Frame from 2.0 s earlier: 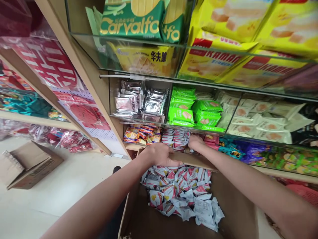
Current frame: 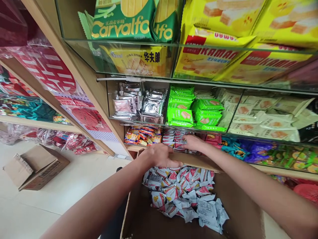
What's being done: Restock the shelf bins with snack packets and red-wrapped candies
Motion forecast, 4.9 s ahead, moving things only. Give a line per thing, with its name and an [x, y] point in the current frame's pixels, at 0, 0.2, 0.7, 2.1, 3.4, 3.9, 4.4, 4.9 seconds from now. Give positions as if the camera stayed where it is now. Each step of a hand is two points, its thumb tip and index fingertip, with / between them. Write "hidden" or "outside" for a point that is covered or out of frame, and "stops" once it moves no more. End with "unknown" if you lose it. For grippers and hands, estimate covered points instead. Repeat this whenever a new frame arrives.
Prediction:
open cardboard box of snack packets: [191, 202] [193, 202] [191, 211] [202, 223] [189, 202] [190, 197] [192, 198] [191, 203]
white and pink snack packets: hidden hidden [182, 205] [209, 235] hidden hidden hidden hidden
left hand: [182, 166]/[173, 156] [180, 166]/[172, 155] [180, 167]/[173, 155] outside/[207, 225] [173, 165]/[173, 157] [172, 164]/[172, 159] [173, 164]/[174, 156] [172, 164]/[173, 155]
right hand: [183, 148]/[183, 142] [188, 187]/[184, 188] [186, 211]/[179, 201] outside/[211, 199] unknown

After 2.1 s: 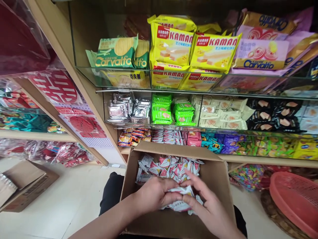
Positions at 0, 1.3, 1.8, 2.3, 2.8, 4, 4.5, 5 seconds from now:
open cardboard box of snack packets: [176, 191] [172, 185] [173, 181] [175, 182] [175, 187] [178, 193] [178, 193] [174, 192]
white and pink snack packets: hidden hidden hidden hidden hidden [176, 175] [176, 178] [184, 143]
left hand: [179, 199]/[181, 194] [159, 158]/[161, 153] [158, 157]/[159, 154] [159, 157]/[161, 152] [159, 158]/[161, 151] [171, 160]/[174, 155] [168, 167]/[169, 159] [160, 158]/[158, 148]

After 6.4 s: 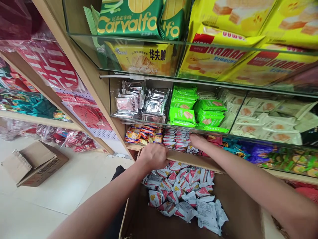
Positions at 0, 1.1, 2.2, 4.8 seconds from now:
open cardboard box of snack packets: [190, 202] [191, 199] [192, 208] [178, 185]
white and pink snack packets: [191, 144] [183, 140] hidden hidden
left hand: [168, 160]/[166, 155] [167, 160]/[166, 154] [167, 159]/[164, 154] [159, 147]/[155, 151]
right hand: [189, 147]/[189, 142] [181, 149]/[181, 142] [185, 220]/[178, 214] unknown

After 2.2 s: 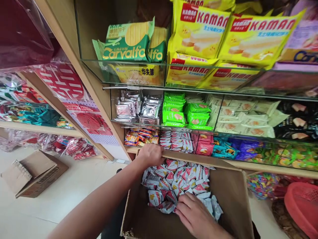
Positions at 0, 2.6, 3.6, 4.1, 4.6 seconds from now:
open cardboard box of snack packets: [186, 199] [171, 177] [170, 171] [169, 172] [183, 196]
left hand: [163, 158]/[161, 154] [156, 147]/[152, 151] [155, 147]/[152, 152] [155, 147]/[152, 152] [155, 147]/[153, 149]

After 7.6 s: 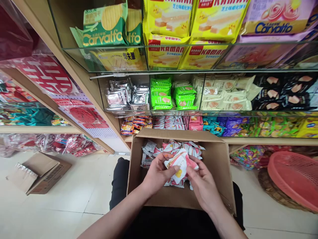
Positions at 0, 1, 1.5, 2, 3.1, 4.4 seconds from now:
open cardboard box of snack packets: [180, 173] [169, 160] [165, 154] [174, 162] [179, 172] [179, 172]
white and pink snack packets: hidden hidden hidden hidden [186, 160] [177, 170]
left hand: [181, 169]/[175, 160] [146, 130]/[145, 136] [145, 132]/[145, 137] [145, 131]/[144, 136] [156, 143]/[158, 134] [172, 156]/[182, 171]

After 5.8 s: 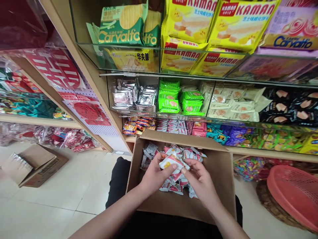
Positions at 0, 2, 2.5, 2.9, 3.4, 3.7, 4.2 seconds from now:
open cardboard box of snack packets: [181, 176] [173, 166] [172, 164] [173, 167] [181, 174] [181, 178] [185, 181]
white and pink snack packets: hidden hidden hidden hidden hidden [170, 153] [178, 163]
left hand: [177, 166]/[171, 159] [147, 132]/[148, 137] [147, 132]/[147, 137] [147, 132]/[148, 137] [147, 132]/[147, 138] [146, 131]/[147, 133] [179, 164]/[180, 167]

